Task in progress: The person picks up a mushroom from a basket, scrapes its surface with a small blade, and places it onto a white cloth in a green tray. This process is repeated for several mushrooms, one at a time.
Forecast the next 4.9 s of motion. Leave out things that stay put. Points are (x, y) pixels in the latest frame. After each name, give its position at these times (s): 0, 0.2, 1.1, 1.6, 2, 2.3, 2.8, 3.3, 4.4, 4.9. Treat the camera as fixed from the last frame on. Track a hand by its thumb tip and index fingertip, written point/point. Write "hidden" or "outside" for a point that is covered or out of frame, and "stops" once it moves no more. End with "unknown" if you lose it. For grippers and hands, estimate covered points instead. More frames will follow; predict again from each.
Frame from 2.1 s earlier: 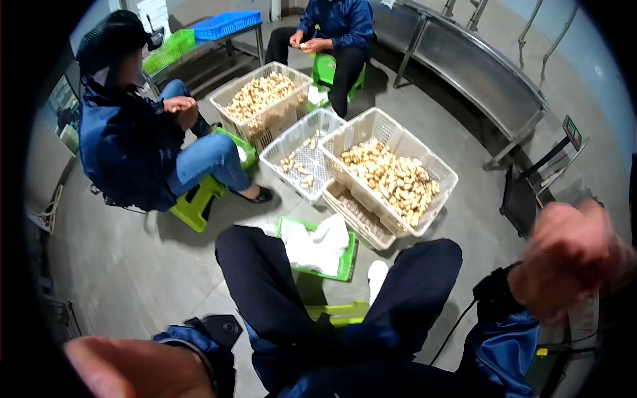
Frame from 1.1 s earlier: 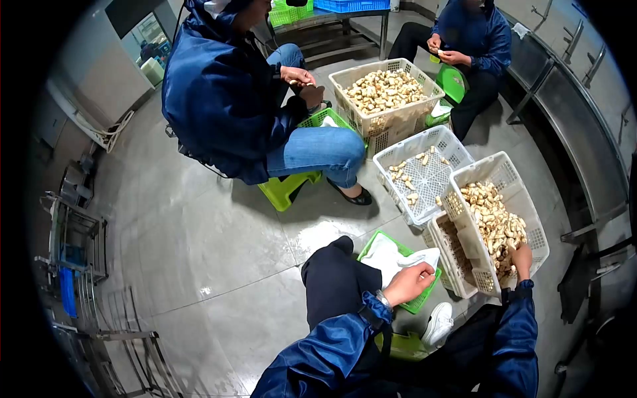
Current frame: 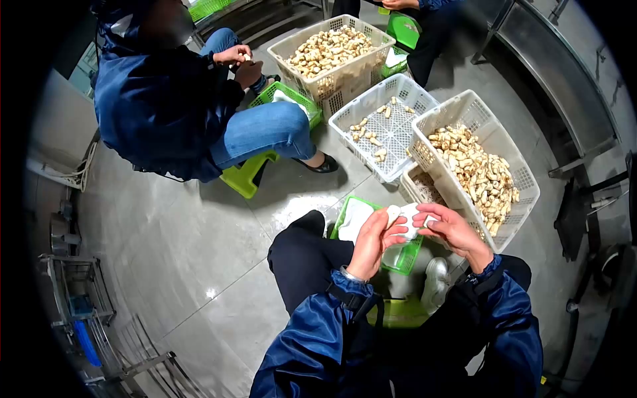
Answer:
pale cream mushroom: (392, 213) (388, 212) (406, 243) (400, 233) (397, 230) (398, 233) (407, 239) stops
small metal blade: hidden hidden hidden (415, 232) (411, 226) (423, 228) (422, 237) stops
left hand: (384, 210)/(395, 208) (377, 208)/(393, 207) (407, 246)/(405, 235) (404, 229)/(408, 231) (393, 222)/(404, 221) (394, 225)/(404, 221) (406, 242)/(410, 232) (412, 248)/(413, 235) stops
right hand: (428, 219)/(419, 206) (430, 218)/(421, 202) (434, 232)/(428, 213) (424, 232)/(417, 225) (422, 234)/(420, 230) (427, 228)/(422, 229) (425, 238)/(425, 238) stops

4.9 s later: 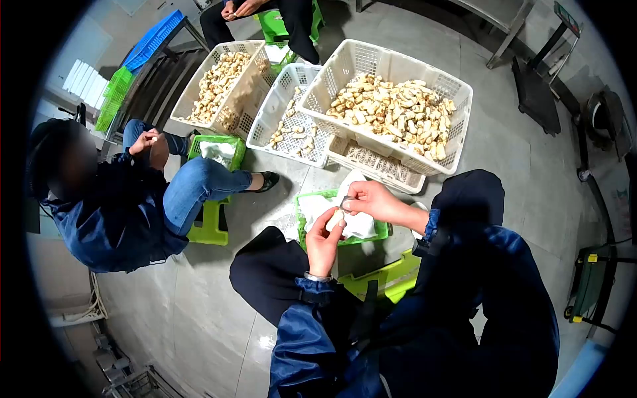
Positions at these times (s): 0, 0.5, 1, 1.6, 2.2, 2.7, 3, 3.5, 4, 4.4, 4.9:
left hand: (343, 219)/(337, 206) (332, 218)/(334, 207) (334, 217)/(329, 205) (333, 216)/(328, 205) (333, 216)/(327, 205) (327, 214)/(330, 205) (329, 215)/(334, 206) (329, 215)/(333, 205) (334, 215)/(328, 203) stops
right hand: (344, 203)/(351, 205) (344, 206)/(350, 206) (342, 203)/(349, 206) (342, 202)/(347, 203) (342, 208)/(345, 207) (341, 201)/(338, 201) stops

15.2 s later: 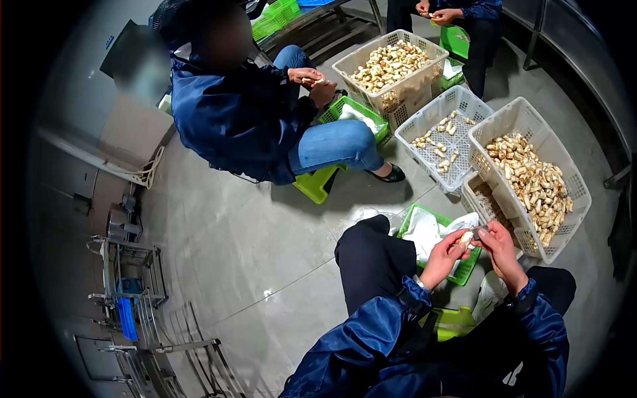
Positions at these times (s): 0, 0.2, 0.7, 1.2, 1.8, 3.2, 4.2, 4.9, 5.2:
left hand: (464, 242)/(467, 229) (464, 240)/(468, 229) (459, 237)/(462, 225) (459, 238)/(461, 226) (463, 239)/(465, 227) (466, 243)/(465, 227) (472, 245)/(474, 236) (466, 235)/(472, 243) (467, 236)/(473, 246)

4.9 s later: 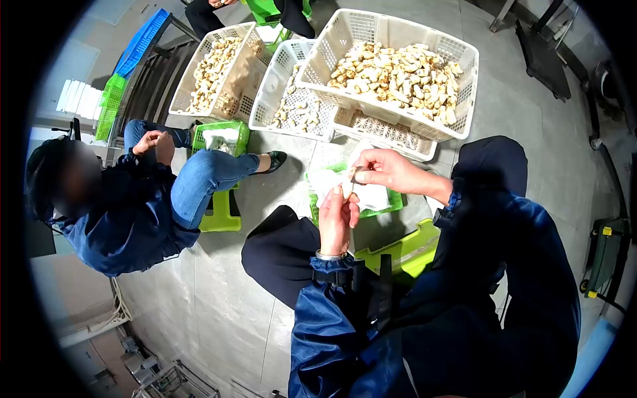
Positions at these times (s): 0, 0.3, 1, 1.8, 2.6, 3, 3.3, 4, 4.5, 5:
small metal blade: (354, 175) (359, 174) (351, 172) (309, 117) (329, 107) (342, 101) (355, 96) (353, 181) stops
brown-speckled mushroom: hidden hidden hidden hidden hidden hidden (351, 112) (346, 187) stops
left hand: (336, 185)/(351, 185) (337, 186)/(355, 187) (320, 187)/(341, 190) (342, 184)/(347, 181) (363, 186)/(366, 181) (363, 188)/(366, 183) (346, 182)/(354, 177) (344, 189)/(348, 178) (347, 191)/(348, 179) (351, 189)/(346, 177)
right hand: (358, 173)/(364, 174) (359, 172)/(363, 173) (352, 173)/(354, 173) (309, 112)/(310, 115) (380, 70)/(387, 72) (376, 68)/(381, 69) (359, 92)/(359, 95) (356, 181)/(360, 179) (354, 173)/(357, 175) (353, 176)/(355, 177)

